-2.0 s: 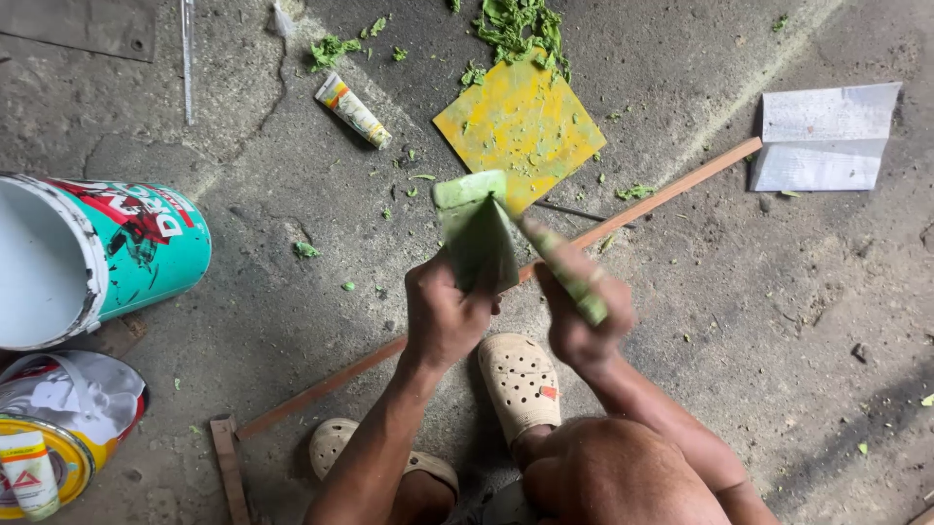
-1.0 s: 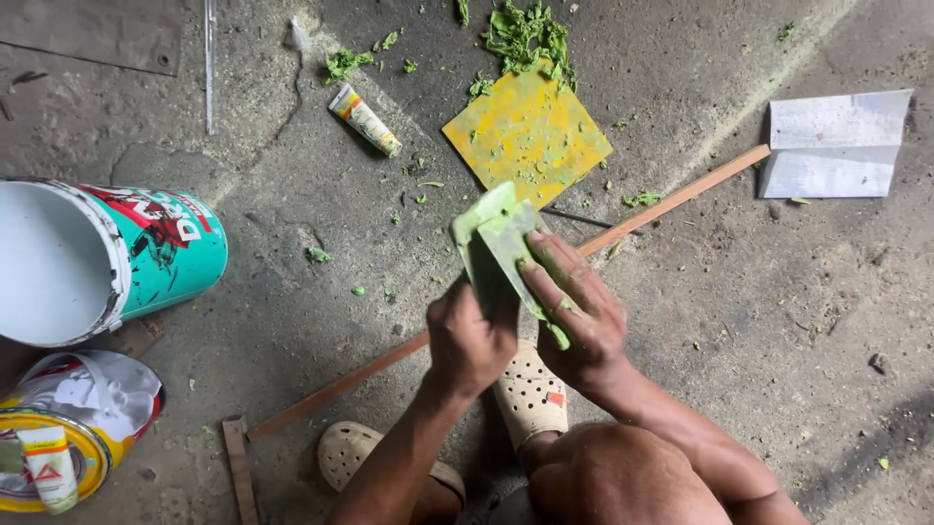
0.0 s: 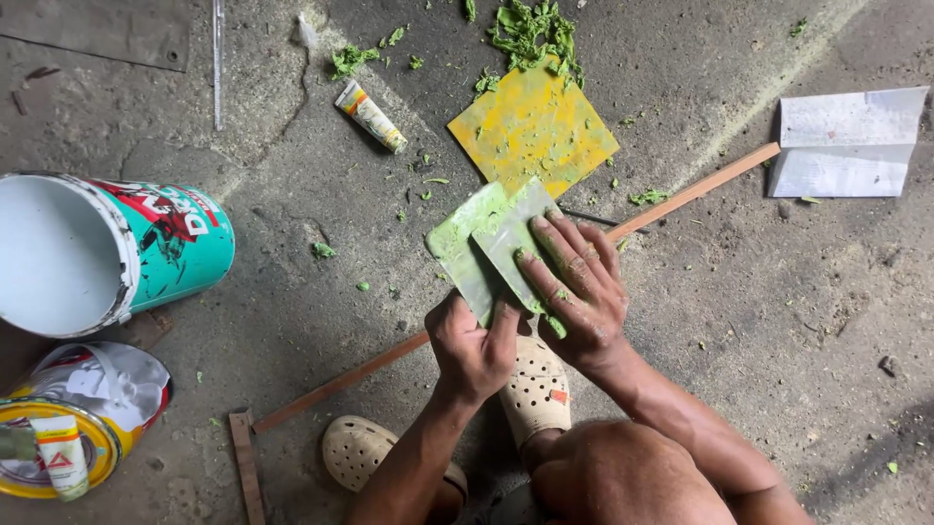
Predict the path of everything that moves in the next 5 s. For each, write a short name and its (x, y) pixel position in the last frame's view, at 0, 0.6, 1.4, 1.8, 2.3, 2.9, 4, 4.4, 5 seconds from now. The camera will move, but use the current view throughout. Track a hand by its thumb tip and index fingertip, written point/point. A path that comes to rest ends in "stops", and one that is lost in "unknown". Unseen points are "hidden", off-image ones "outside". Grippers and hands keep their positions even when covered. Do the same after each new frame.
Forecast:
green-stained metal putty scraper: (467, 255) (454, 254) (450, 264) (461, 277) (442, 280) (456, 271) (437, 258) (444, 265) (447, 260)
metal putty scraper with putty-caked grip: (525, 245) (514, 251) (510, 249) (529, 253) (504, 257) (532, 255) (510, 267) (515, 245) (563, 261)
left hand: (508, 287)/(508, 303) (495, 289)/(500, 298) (498, 294)/(499, 307) (506, 312)/(508, 345) (492, 302)/(497, 330) (493, 301)/(487, 312) (474, 288)/(487, 309) (480, 298)/(484, 322) (470, 282)/(476, 307)
right hand: (534, 275)/(508, 257) (528, 286)/(499, 261) (521, 288)/(496, 259) (542, 277)/(525, 256) (518, 293)/(488, 279) (536, 276)/(545, 235) (537, 289)/(506, 275) (522, 284)/(499, 267) (542, 266)/(538, 251)

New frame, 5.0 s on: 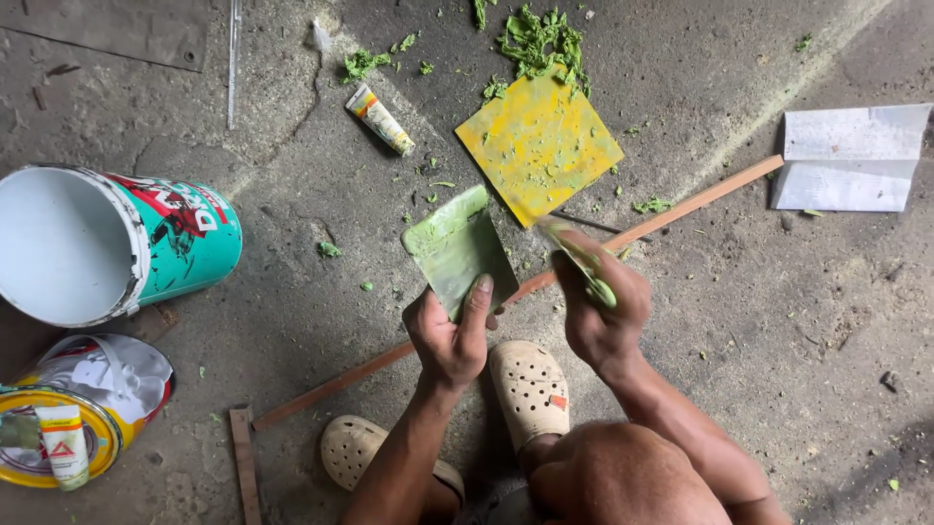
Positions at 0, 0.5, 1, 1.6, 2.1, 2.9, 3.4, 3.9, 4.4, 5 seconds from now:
green-stained metal putty scraper: (461, 255) (484, 258) (499, 247) (485, 232) (500, 231) (545, 175) (540, 168) (534, 189) (524, 178) (551, 170)
metal putty scraper with putty-caked grip: (575, 258) (583, 232) (620, 217) (608, 214) (553, 283) (548, 204) (551, 200) (562, 166) (541, 161) (557, 192)
left hand: (484, 277)/(489, 302) (503, 290)/(495, 312) (509, 287)/(499, 302) (499, 264)/(493, 286) (514, 267)/(499, 234) (529, 219)/(531, 210) (523, 207)/(526, 209) (534, 214)/(531, 208) (521, 208)/(529, 201) (525, 214)/(532, 212)
right hand: (554, 262)/(552, 247) (593, 243)/(602, 232) (628, 213)/(670, 201) (615, 202)/(647, 204) (569, 278)/(574, 264) (560, 221)/(531, 198) (535, 226)/(521, 197) (552, 208)/(537, 178) (534, 194)/(524, 176) (542, 223)/(534, 190)

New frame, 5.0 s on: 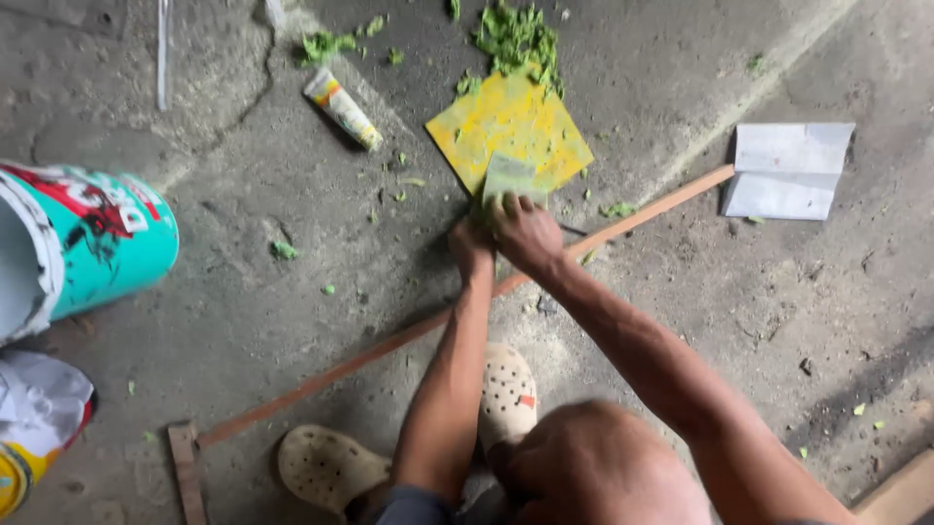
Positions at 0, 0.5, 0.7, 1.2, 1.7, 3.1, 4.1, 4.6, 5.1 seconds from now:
green-stained metal putty scraper: (506, 178) (498, 172) (487, 189) (499, 183) (501, 186) (486, 199) (482, 206) (501, 178) (484, 194)
metal putty scraper with putty-caked grip: (515, 200) (507, 184) (511, 169) (493, 123) (523, 215) (508, 177) (506, 178) (510, 200) (506, 162)
left hand: (482, 223)/(490, 221) (476, 211)/(485, 206) (484, 213)/(490, 205) (489, 208)/(487, 212) (498, 235)/(495, 211) (493, 248)/(493, 240) (502, 241)/(496, 226) (498, 234)/(491, 211) (496, 236)/(489, 224)
right hand: (501, 232)/(493, 199) (496, 226)/(488, 184) (498, 220)/(487, 185) (514, 148)/(499, 131) (519, 234)/(503, 218) (496, 219)/(488, 188) (498, 207)/(493, 186) (498, 216)/(492, 203) (491, 209)/(488, 173)

